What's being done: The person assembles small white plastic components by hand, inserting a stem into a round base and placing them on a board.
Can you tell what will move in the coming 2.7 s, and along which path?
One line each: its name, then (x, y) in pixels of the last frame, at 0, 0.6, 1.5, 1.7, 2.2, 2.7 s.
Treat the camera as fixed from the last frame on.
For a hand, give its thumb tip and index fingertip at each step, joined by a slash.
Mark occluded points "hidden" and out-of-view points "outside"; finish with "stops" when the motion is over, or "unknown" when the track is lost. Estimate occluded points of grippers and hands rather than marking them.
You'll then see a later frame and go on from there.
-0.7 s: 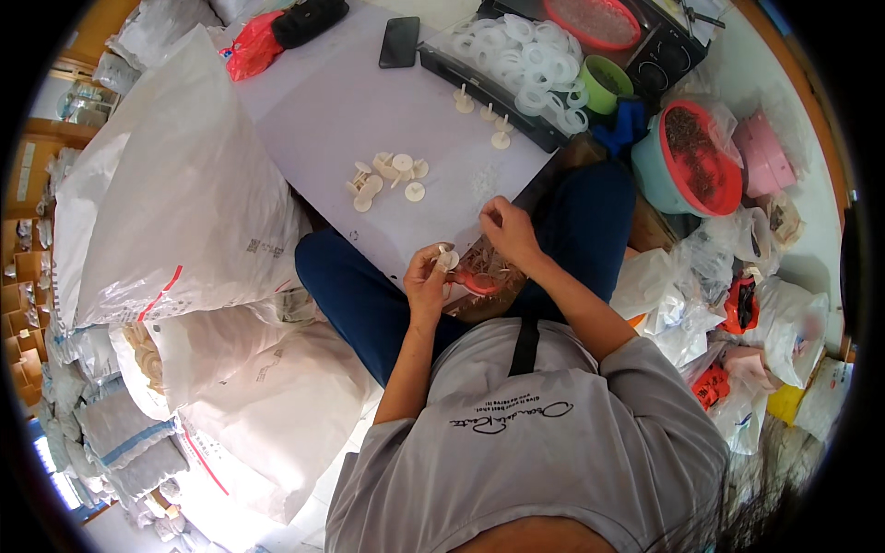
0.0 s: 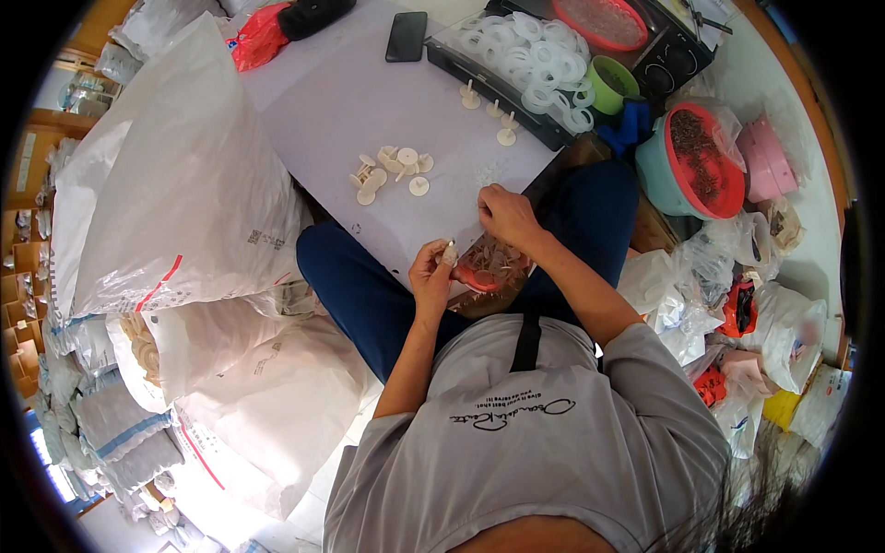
white plastic disc with stem: (449, 254) (449, 255) (453, 257) (451, 260) (451, 266) (451, 273)
left hand: (449, 252)/(450, 242) (450, 253)/(447, 247) (451, 257)/(450, 249) (454, 258)/(453, 253) (453, 266)/(452, 261) (452, 264)/(455, 260)
right hand: (485, 210)/(487, 207) (484, 213)/(485, 208) (466, 255)/(468, 249) (465, 260)/(467, 254) (464, 265)/(465, 262) (464, 271)/(461, 270)

